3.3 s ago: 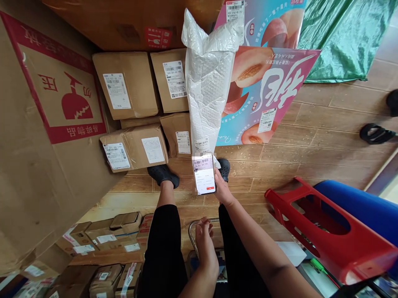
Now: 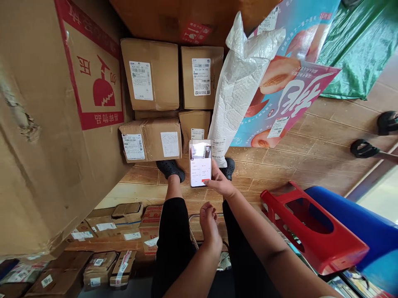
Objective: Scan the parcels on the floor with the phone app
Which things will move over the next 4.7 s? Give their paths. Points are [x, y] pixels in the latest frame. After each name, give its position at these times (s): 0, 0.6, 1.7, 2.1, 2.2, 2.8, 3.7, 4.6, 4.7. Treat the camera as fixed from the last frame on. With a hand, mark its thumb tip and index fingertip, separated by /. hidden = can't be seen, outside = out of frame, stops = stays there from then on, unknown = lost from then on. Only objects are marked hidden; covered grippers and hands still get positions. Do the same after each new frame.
smartphone: [201, 164] [182, 182] [91, 86] [97, 88] [98, 88] [82, 96] [138, 183] [112, 188] [112, 188]
left hand: [213, 207]/[209, 204] [77, 159]/[8, 153] outside outside outside outside [4, 114]/outside [0, 113]/outside outside
right hand: [203, 181]/[203, 156] [187, 209]/[185, 170] [98, 73]/[105, 82] [105, 77]/[109, 83] [106, 78]/[110, 84] [81, 127]/[93, 84] [143, 185]/[146, 175] [120, 188]/[120, 178] [120, 187]/[121, 178]

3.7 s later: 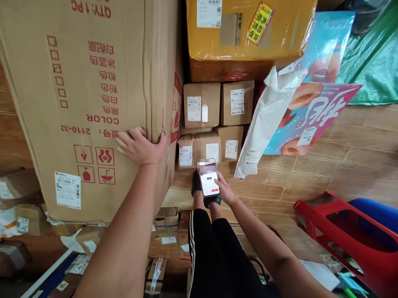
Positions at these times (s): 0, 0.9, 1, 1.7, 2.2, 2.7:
smartphone: [208, 179] [188, 183] [188, 183] [187, 182] [191, 184] [204, 199]
right hand: [214, 179]/[211, 174] [196, 182]/[190, 176] [196, 182]/[190, 176] [194, 182]/[190, 176] [193, 201]/[193, 177] [206, 223]/[209, 186]

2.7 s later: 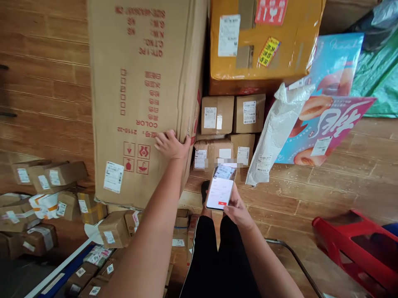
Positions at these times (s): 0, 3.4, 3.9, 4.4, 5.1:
smartphone: [221, 187] outside outside outside outside
left hand: [185, 137]/[174, 134] [73, 274]/[83, 269] [84, 273]/[92, 265] unknown
right hand: [223, 204]/[225, 178] outside outside/[23, 230] outside/[19, 229] outside/[19, 243]

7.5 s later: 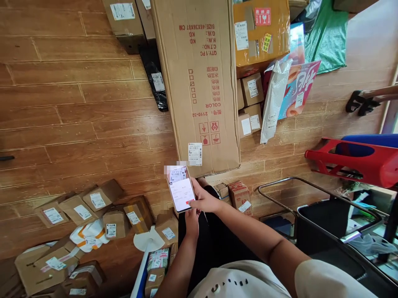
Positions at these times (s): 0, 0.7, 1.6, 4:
smartphone: [180, 188] [134, 153] hidden [141, 73]
left hand: [197, 204]/[195, 202] [143, 191]/[147, 193] [96, 108]/[107, 118] [127, 112]/[131, 122]
right hand: [187, 207]/[181, 181] [133, 159]/[139, 147] unknown

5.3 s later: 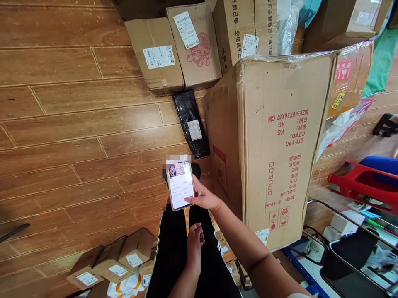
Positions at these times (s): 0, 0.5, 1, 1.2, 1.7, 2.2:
smartphone: [180, 184] [190, 209] hidden hidden hidden hidden
right hand: [185, 202]/[181, 177] [199, 236]/[191, 197] unknown

